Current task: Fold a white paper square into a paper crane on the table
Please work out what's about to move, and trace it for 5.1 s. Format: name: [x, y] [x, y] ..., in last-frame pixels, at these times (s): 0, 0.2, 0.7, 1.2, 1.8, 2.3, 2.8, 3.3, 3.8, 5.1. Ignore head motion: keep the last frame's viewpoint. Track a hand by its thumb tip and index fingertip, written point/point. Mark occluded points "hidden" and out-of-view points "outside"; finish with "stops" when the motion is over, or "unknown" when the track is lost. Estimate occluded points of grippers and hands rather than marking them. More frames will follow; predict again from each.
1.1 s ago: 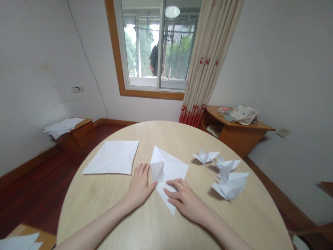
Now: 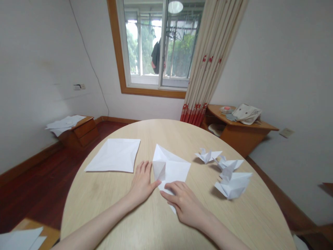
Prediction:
creased white paper square: [171, 174] [170, 174] [171, 175] [171, 175] [171, 174] [168, 173] [166, 174] [166, 175] [165, 176] [166, 183]
left hand: [158, 179]/[152, 163] [158, 180]/[152, 163] [158, 179]/[153, 163] [158, 179]/[152, 162] [160, 179]/[155, 158] [142, 159]/[151, 164] [147, 161]/[143, 174] [147, 171]/[145, 159] [146, 173]/[140, 149] [150, 174]/[145, 167]
right hand: [171, 201]/[159, 194] [172, 201]/[157, 193] [173, 219]/[164, 209] [175, 215]/[170, 216] [176, 197]/[166, 195] [179, 180]/[176, 171] [182, 177]/[181, 165] [186, 174]/[182, 162] [189, 174]/[189, 157] [194, 173]/[197, 157]

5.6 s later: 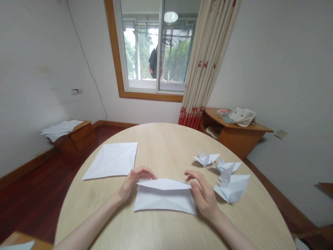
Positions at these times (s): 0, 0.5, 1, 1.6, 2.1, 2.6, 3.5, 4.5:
left hand: [133, 169]/[153, 176] [158, 187]/[160, 191] [158, 197]/[163, 191] [162, 194]/[165, 180] [161, 193]/[165, 179] [163, 195]/[156, 175] [164, 201]/[165, 180] [157, 211]/[164, 180]
right hand: [193, 182]/[186, 174] [176, 192]/[170, 187] [172, 198]/[165, 188] [169, 193]/[164, 178] [168, 194]/[166, 178] [167, 192]/[178, 175] [171, 193]/[179, 175] [167, 211]/[168, 183]

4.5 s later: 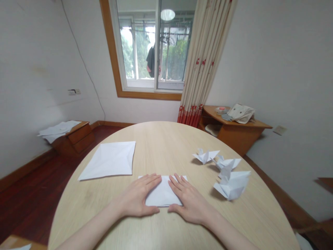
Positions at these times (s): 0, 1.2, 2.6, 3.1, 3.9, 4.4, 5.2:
creased white paper square: [164, 190] [160, 191] [163, 186] [164, 196] [166, 204] stops
left hand: [156, 211]/[162, 179] [144, 176]/[152, 166] [144, 174]/[146, 165] [152, 184]/[151, 167] [155, 198]/[154, 169] [155, 199]/[157, 167] [150, 183]/[160, 170]
right hand: [166, 210]/[167, 181] [178, 184]/[174, 169] [174, 190]/[167, 181] [172, 200]/[166, 188] [175, 193]/[172, 170] [175, 193]/[175, 165] [173, 194]/[179, 162]

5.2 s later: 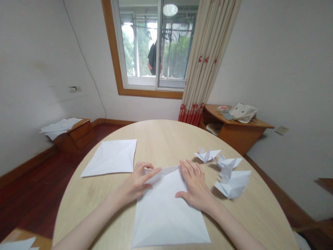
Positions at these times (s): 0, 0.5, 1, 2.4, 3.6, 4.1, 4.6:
creased white paper square: [166, 201] [168, 201] [165, 197] [164, 192] stops
left hand: [151, 181]/[161, 169] [149, 175]/[157, 164] [144, 173]/[155, 164] [159, 192]/[164, 185] [156, 194]/[160, 178] [157, 194]/[154, 176] [157, 194]/[149, 175]
right hand: [174, 192]/[180, 161] [176, 187]/[184, 159] [184, 174]/[187, 157] [175, 193]/[168, 189] [172, 195]/[165, 181] [171, 194]/[175, 177] [170, 195]/[182, 176]

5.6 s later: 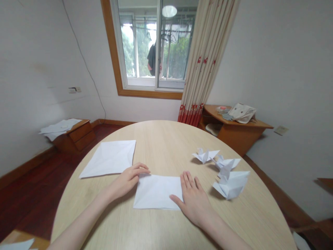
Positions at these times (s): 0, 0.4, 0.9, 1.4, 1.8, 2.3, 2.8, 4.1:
creased white paper square: [163, 192] [163, 190] [163, 186] [162, 175] [162, 178] [163, 180] [165, 183] [166, 181]
left hand: [138, 176]/[151, 176] [141, 183]/[149, 185] [143, 179]/[148, 181] [142, 171]/[144, 171] [145, 173]/[143, 154] [149, 178]/[147, 169] [148, 179]/[146, 178] [137, 177]/[161, 168]
right hand: [169, 194]/[180, 176] [170, 194]/[181, 175] [168, 196]/[167, 177] [185, 180]/[179, 173] [187, 178]/[180, 169] [185, 178]/[180, 171] [184, 180]/[177, 177] [185, 179]/[181, 167]

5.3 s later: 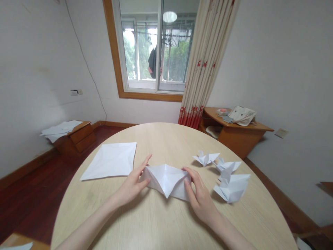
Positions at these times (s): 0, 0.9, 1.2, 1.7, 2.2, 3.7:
creased white paper square: [166, 181] [168, 185] [169, 188] [168, 186] [168, 186] [166, 207]
left hand: [149, 177]/[150, 156] [152, 178]/[156, 177] [151, 181]/[164, 176] [156, 183]/[160, 168] [163, 200]/[154, 163] [160, 188]/[162, 193]
right hand: [187, 182]/[183, 169] [184, 189]/[179, 170] [181, 211]/[181, 171] [179, 193]/[180, 173] [180, 192]/[181, 173] [170, 196]/[170, 195]

